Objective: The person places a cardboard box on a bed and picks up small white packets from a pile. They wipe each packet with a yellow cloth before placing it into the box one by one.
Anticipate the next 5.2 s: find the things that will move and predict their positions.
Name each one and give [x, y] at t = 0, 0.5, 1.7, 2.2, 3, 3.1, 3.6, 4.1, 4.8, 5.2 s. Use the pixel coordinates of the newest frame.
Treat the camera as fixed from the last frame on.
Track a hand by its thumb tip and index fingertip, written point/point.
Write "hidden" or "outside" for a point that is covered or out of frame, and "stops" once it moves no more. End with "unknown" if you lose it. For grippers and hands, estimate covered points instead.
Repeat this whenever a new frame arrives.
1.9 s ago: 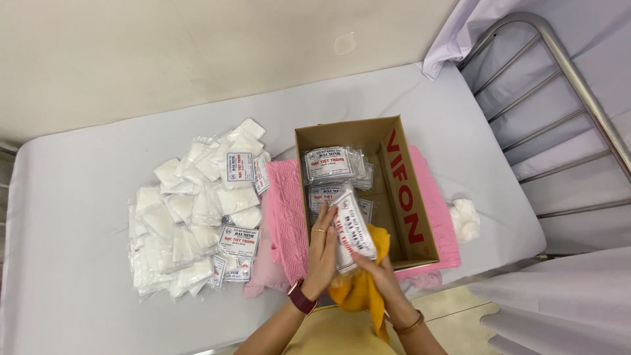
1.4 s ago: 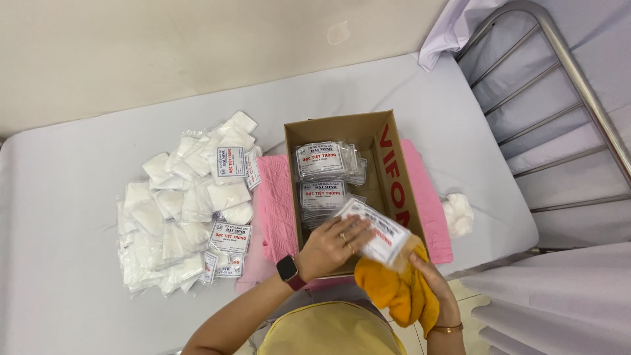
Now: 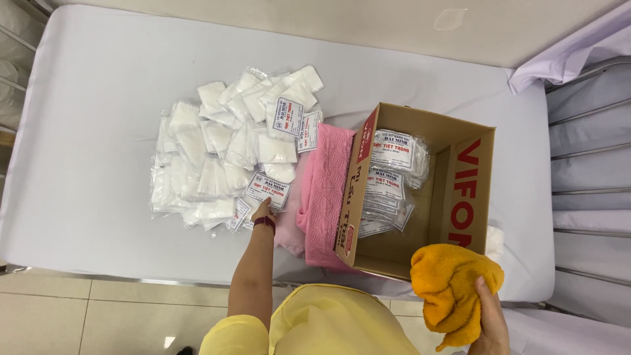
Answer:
yellow cloth: [452, 288] [480, 253] [416, 231] [404, 271] [420, 283] [420, 283] [441, 295] [453, 291] [431, 265] [415, 217]
white gauze packet: [267, 190] [319, 184] [398, 229] [405, 236] [372, 176] [362, 173] [382, 178] stops
white gauze packet: hidden hidden hidden hidden hidden hidden hidden hidden [286, 213] [407, 274]
left hand: [270, 197]/[267, 200] [300, 203]/[307, 190] [402, 227]/[402, 215] [392, 226]/[384, 192] [366, 186]/[376, 173] [358, 186]/[362, 179] [317, 166]/[316, 153] [231, 211]/[210, 219] [267, 222]/[257, 227] [401, 280]/[406, 236]
right hand: [482, 273]/[468, 265] [477, 287]/[495, 252] [427, 206]/[415, 196] [392, 252]/[396, 230] [448, 271]/[435, 258] [448, 272]/[435, 259] [469, 284]/[452, 274] [483, 280]/[473, 271] [462, 264]/[449, 251] [422, 273]/[410, 241]

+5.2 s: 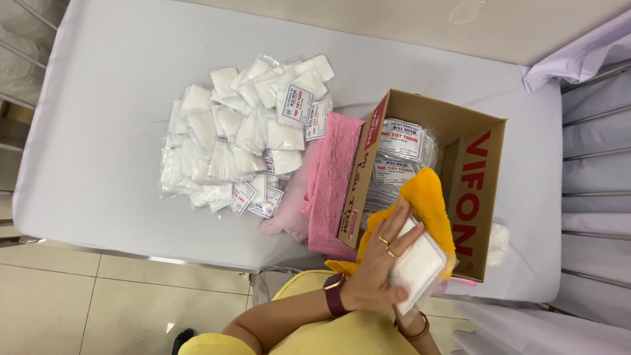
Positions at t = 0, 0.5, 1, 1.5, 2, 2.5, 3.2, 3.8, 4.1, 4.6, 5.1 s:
yellow cloth: [424, 212] [407, 218] [392, 260] [419, 279] [417, 277] [431, 286] [439, 284] [443, 262] [366, 209] [383, 194] [376, 243]
white gauze packet: [414, 266] [404, 241] [396, 221] [435, 240] [380, 134] [399, 130] stops
white gauze packet: [264, 201] [264, 201] [264, 201] [264, 201] [264, 201] [264, 201] [257, 205] [282, 184] [336, 217] [361, 199] [350, 181]
white gauze packet: hidden hidden hidden hidden hidden hidden hidden [283, 206] [307, 211] [370, 223] [383, 200]
left hand: [409, 270]/[417, 226] [368, 216]/[394, 208] [382, 223]/[387, 212] [414, 254]/[442, 250] [366, 138]/[367, 135] [351, 139]/[350, 122] [246, 208]/[245, 186] [262, 186]/[266, 189] [341, 229]/[347, 215] [361, 239]/[370, 225] [312, 176]/[321, 169]
right hand: [428, 267]/[417, 236] [372, 249]/[406, 219] [390, 248]/[398, 225] [427, 260]/[430, 243] [437, 274]/[434, 262] [452, 282]/[449, 271] [458, 278]/[459, 269] [452, 268]/[462, 255] [357, 254]/[373, 224] [396, 211]/[367, 197] [398, 217]/[396, 200]

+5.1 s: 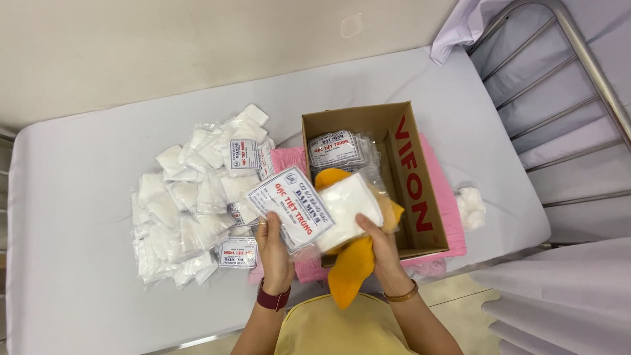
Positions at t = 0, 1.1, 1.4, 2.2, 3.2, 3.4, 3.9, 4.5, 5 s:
yellow cloth: [357, 251] [376, 235] [383, 244] [361, 268] [378, 270] [389, 268] [398, 280] [410, 279] [405, 283]
white gauze packet: [292, 207] [325, 197] [311, 200] [306, 202] [329, 181] [359, 165] [353, 150] [350, 156] [350, 156]
white gauze packet: [347, 210] [334, 229] [349, 223] [359, 223] [333, 179] [362, 166] [356, 149] [356, 155] [356, 155]
white gauze packet: [238, 252] [238, 252] [238, 252] [238, 252] [238, 252] [238, 252] [238, 252] [238, 252] [244, 268]
left hand: [270, 216]/[277, 206] [304, 226]/[303, 206] [289, 220]/[294, 210] [293, 228]/[293, 223] [335, 193]/[324, 180] [352, 178]/[336, 157] [360, 171]/[343, 144] [247, 184]/[235, 175] [244, 264]/[239, 281]
right hand: [364, 219]/[361, 204] [360, 228]/[362, 212] [374, 228]/[375, 217] [377, 250]/[367, 234] [374, 287]/[369, 252] [383, 284]/[379, 254] [394, 291]/[397, 273] [414, 286]/[409, 260] [416, 285]/[412, 265]

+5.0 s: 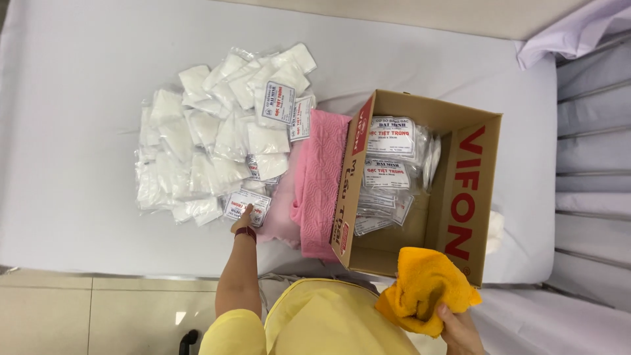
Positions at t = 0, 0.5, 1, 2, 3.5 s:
yellow cloth: [426, 291] [451, 265] [434, 228] [428, 198] [454, 288]
white gauze packet: [246, 207] [270, 192] [388, 202] [416, 221] [348, 205]
left hand: [249, 204]/[238, 218] [271, 208]/[260, 191] [362, 238]/[372, 219] [416, 256]/[432, 215] [363, 200]/[364, 197]
right hand: [441, 301]/[436, 274] [470, 285]/[476, 262] [403, 246]/[440, 205] [427, 211]/[418, 186] [474, 287]/[480, 274]

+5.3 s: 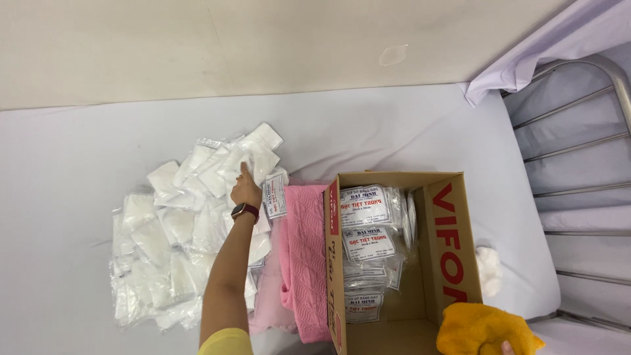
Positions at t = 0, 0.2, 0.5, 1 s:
yellow cloth: hidden hidden [410, 301] [434, 295]
white gauze packet: [252, 170] [275, 170] [396, 256] [409, 339]
left hand: [252, 188]/[234, 165] [275, 182]/[271, 173] [367, 281]/[371, 255] [377, 318]/[373, 282]

